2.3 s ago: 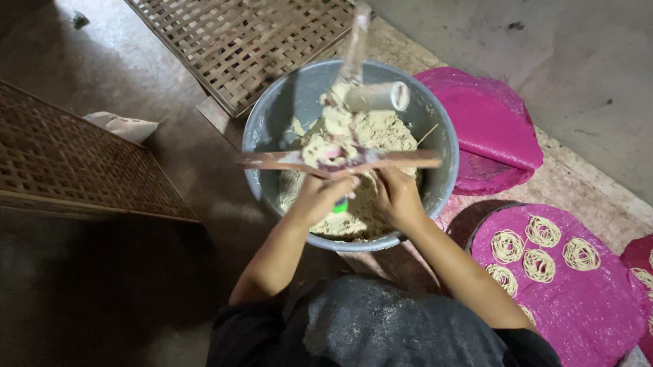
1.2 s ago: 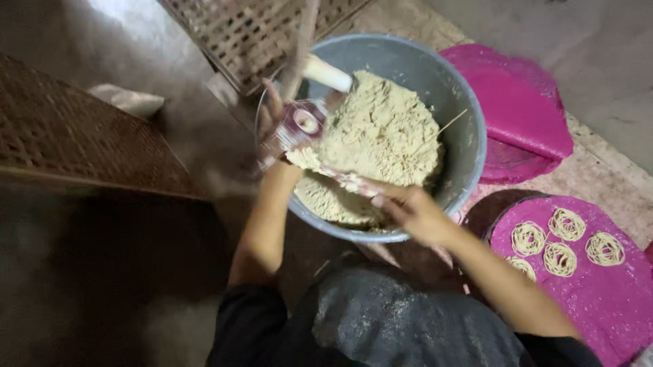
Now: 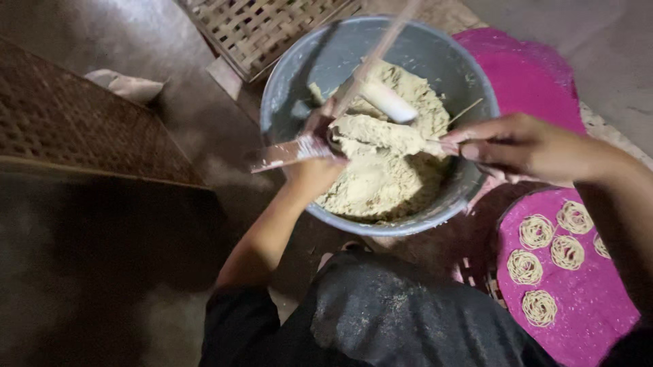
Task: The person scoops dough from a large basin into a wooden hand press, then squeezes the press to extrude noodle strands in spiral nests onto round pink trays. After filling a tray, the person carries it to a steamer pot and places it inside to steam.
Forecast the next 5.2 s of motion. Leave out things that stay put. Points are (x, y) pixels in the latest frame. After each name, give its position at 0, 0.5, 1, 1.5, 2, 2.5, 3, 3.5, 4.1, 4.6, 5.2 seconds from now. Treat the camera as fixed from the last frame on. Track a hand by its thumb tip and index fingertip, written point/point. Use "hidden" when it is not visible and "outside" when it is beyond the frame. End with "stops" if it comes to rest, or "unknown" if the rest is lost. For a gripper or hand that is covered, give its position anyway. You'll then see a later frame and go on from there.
wooden hand press: (329, 138) (346, 147) (332, 133) (314, 119) (335, 138) (326, 150) (337, 153) (317, 128) (387, 152) (502, 282) (624, 336)
wooden-handled dough spatula: (413, 143) (396, 161) (399, 147) (382, 148) (403, 145) (397, 158) (386, 156) (381, 138) (351, 166) (330, 185) (330, 185)
left hand: (352, 154)/(332, 104) (360, 168)/(361, 135) (343, 154)/(338, 126) (337, 129)/(310, 80) (346, 147)/(333, 104) (342, 165)/(333, 120) (351, 164)/(349, 136) (336, 142)/(289, 84) (368, 195)/(372, 193) (497, 292)/(508, 258) (641, 293)/outside
right hand: (470, 155)/(444, 143) (458, 171)/(427, 152) (462, 168)/(437, 146) (410, 178)/(396, 154) (426, 149)/(415, 142) (458, 171)/(436, 145) (438, 176)/(428, 154) (405, 165)/(390, 131) (458, 128)/(464, 60) (568, 353)/(580, 321) outside

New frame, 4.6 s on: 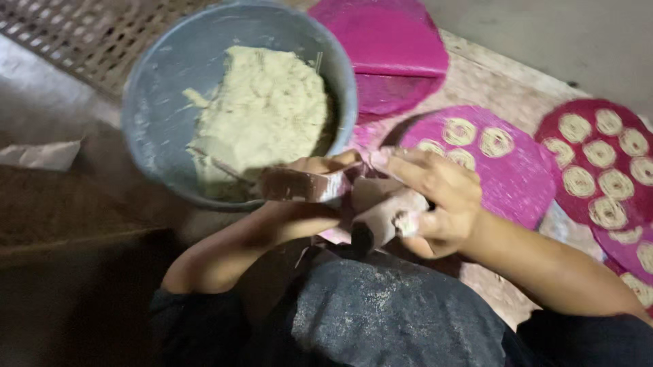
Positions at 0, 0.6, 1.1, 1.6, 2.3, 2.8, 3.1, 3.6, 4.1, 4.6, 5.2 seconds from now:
wooden hand press: (357, 199) (518, 214) (554, 222) (536, 213) (539, 197) (535, 196) (546, 241) (535, 248) (533, 243) (533, 246) (586, 253)
left hand: (372, 211)/(377, 179) (457, 164)/(531, 97) (495, 147)/(516, 130) (474, 135)/(491, 131) (479, 110)/(501, 119) (451, 197)/(467, 174) (477, 204)/(482, 197) (479, 157)/(498, 167) (484, 150)/(494, 163) (489, 169)/(506, 188) (416, 219)/(437, 198)
right hand: (404, 235)/(389, 202) (610, 265)/(515, 253) (604, 272)/(559, 282) (570, 246)/(544, 273) (569, 231)/(539, 246) (570, 231)/(534, 232) (591, 283)/(537, 287) (559, 291)/(543, 307) (559, 280)/(537, 280) (565, 281)/(546, 289) (616, 299)/(565, 290)

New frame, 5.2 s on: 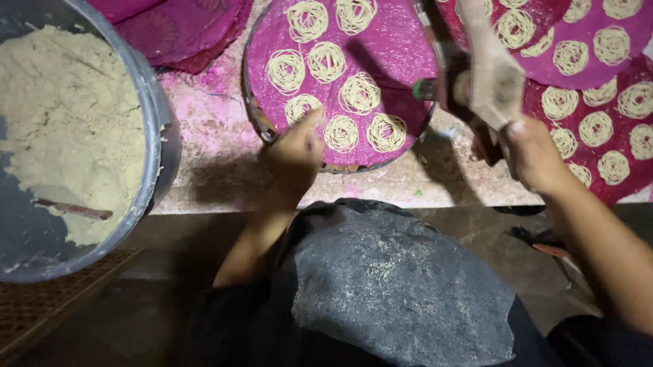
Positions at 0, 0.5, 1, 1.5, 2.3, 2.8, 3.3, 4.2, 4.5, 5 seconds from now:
wooden hand press: (485, 84) (504, 67) (399, 112) (388, 101) (390, 81) (422, 64) (413, 58) (414, 42) (416, 37) (456, 37)
round woven tray with pink liner: (342, 76) (336, 57) (335, 67) stops
left hand: (313, 134)/(316, 103) (252, 98)/(236, 68) (273, 41)/(334, 10) (281, 41)/(305, 57) (305, 23)/(340, 33) (338, 125)/(348, 86) outside outside (362, 11)/(386, 26) (321, 80)/(328, 56)
right hand: (518, 123)/(480, 132) (544, 112)/(486, 106) (446, 118)/(427, 150) (420, 113)/(437, 141) (425, 98)/(431, 114) (457, 89)/(450, 111) (452, 74)/(454, 105) (448, 57)/(461, 68) (446, 58)/(458, 78) (486, 63)/(480, 86)

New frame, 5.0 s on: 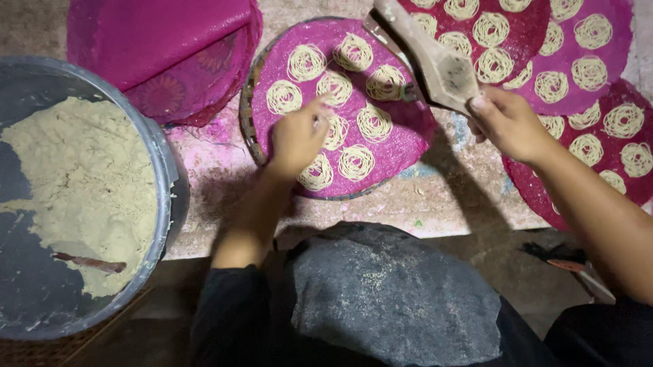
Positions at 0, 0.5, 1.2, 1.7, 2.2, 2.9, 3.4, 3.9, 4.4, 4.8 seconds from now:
wooden hand press: (444, 76) (515, 136) (523, 193) (519, 151) (518, 156) (509, 144) (358, 132) (343, 121) (342, 109) (350, 105)
round bright pink mat: (158, 36) (158, 36) (149, 11) (253, 11) (368, 11) (341, 96) stops
left hand: (322, 122)/(327, 100) (210, 107)/(189, 90) outside unknown
right hand: (474, 99)/(472, 118) (524, 171)/(490, 166) (519, 226)/(486, 209) (523, 183)/(495, 166) (519, 186)/(488, 173) (514, 179)/(481, 167) (398, 132)/(405, 158) (371, 129)/(387, 132) (375, 118)/(390, 123) (389, 115)/(401, 127)

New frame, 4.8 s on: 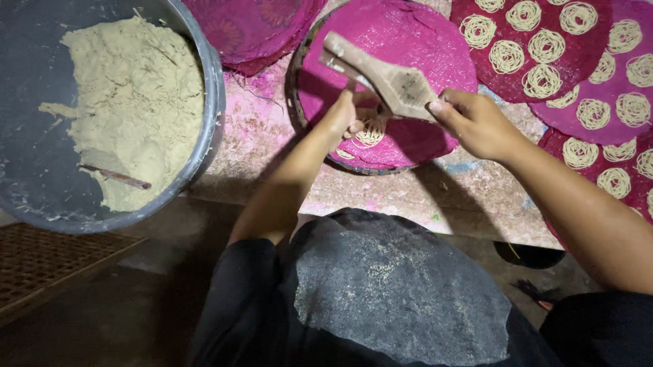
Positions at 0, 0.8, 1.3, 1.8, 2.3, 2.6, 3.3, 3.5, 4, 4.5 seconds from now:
wooden hand press: (400, 90) (348, 239) (162, 179) (74, 182) (36, 160) (65, 160) (54, 146) (5, 152) (2, 159) (7, 154)
wooden-handled dough spatula: (115, 175) (115, 175) (115, 175) (115, 175) (115, 175) (115, 175) hidden hidden hidden (161, 153)
spiral noodle nest: (369, 131) (369, 131) (369, 131) (368, 128) (389, 123) (385, 113) outside outside outside outside
left hand: (348, 82)/(374, 98) (362, 239)/(359, 226) (133, 182)/(168, 171) (108, 192)/(120, 172) (83, 175)/(103, 171) (106, 176)/(105, 169) (81, 140)/(28, 120) (35, 140)/outside (22, 139)/outside (29, 139)/outside
right hand: (436, 107)/(444, 122) (409, 238)/(413, 198) (293, 100)/(280, 93) (371, 130)/(355, 113) (403, 133)/(406, 115) (385, 114)/(389, 107) (62, 152)/(1, 147) (111, 167)/(95, 162) (126, 141)/(103, 128) (183, 146)/(162, 154)

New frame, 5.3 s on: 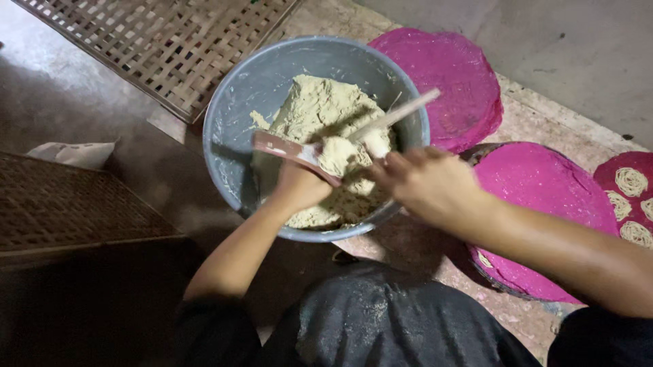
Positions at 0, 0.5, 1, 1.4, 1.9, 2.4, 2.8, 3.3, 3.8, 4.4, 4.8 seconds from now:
wooden hand press: (332, 156) (316, 116) (305, 133) (323, 169) (313, 163) (310, 159) (300, 163) (308, 167) (295, 143) (240, 101) (409, 175)
wooden-handled dough spatula: (365, 168) (364, 167) (372, 150) (345, 176) (337, 174) (328, 170) (340, 159) (334, 163) (330, 166) (320, 169) hidden
left hand: (332, 170)/(332, 148) (328, 127)/(315, 91) (323, 142)/(296, 84) (326, 182)/(328, 143) (314, 176)/(315, 130) (315, 170)/(313, 123) (315, 176)/(306, 138) (312, 180)/(306, 129) (317, 143)/(289, 107) (262, 116)/(240, 99) (376, 212)/(387, 211)
right hand: (403, 176)/(369, 153) (391, 187)/(381, 161) (402, 165)/(388, 148) (377, 187)/(361, 172) (378, 180)/(365, 169) (357, 167)/(338, 153) (401, 154)/(381, 150) (370, 162)/(359, 148) (367, 196)/(348, 160) (351, 191)/(337, 167) (476, 144)/(433, 104)

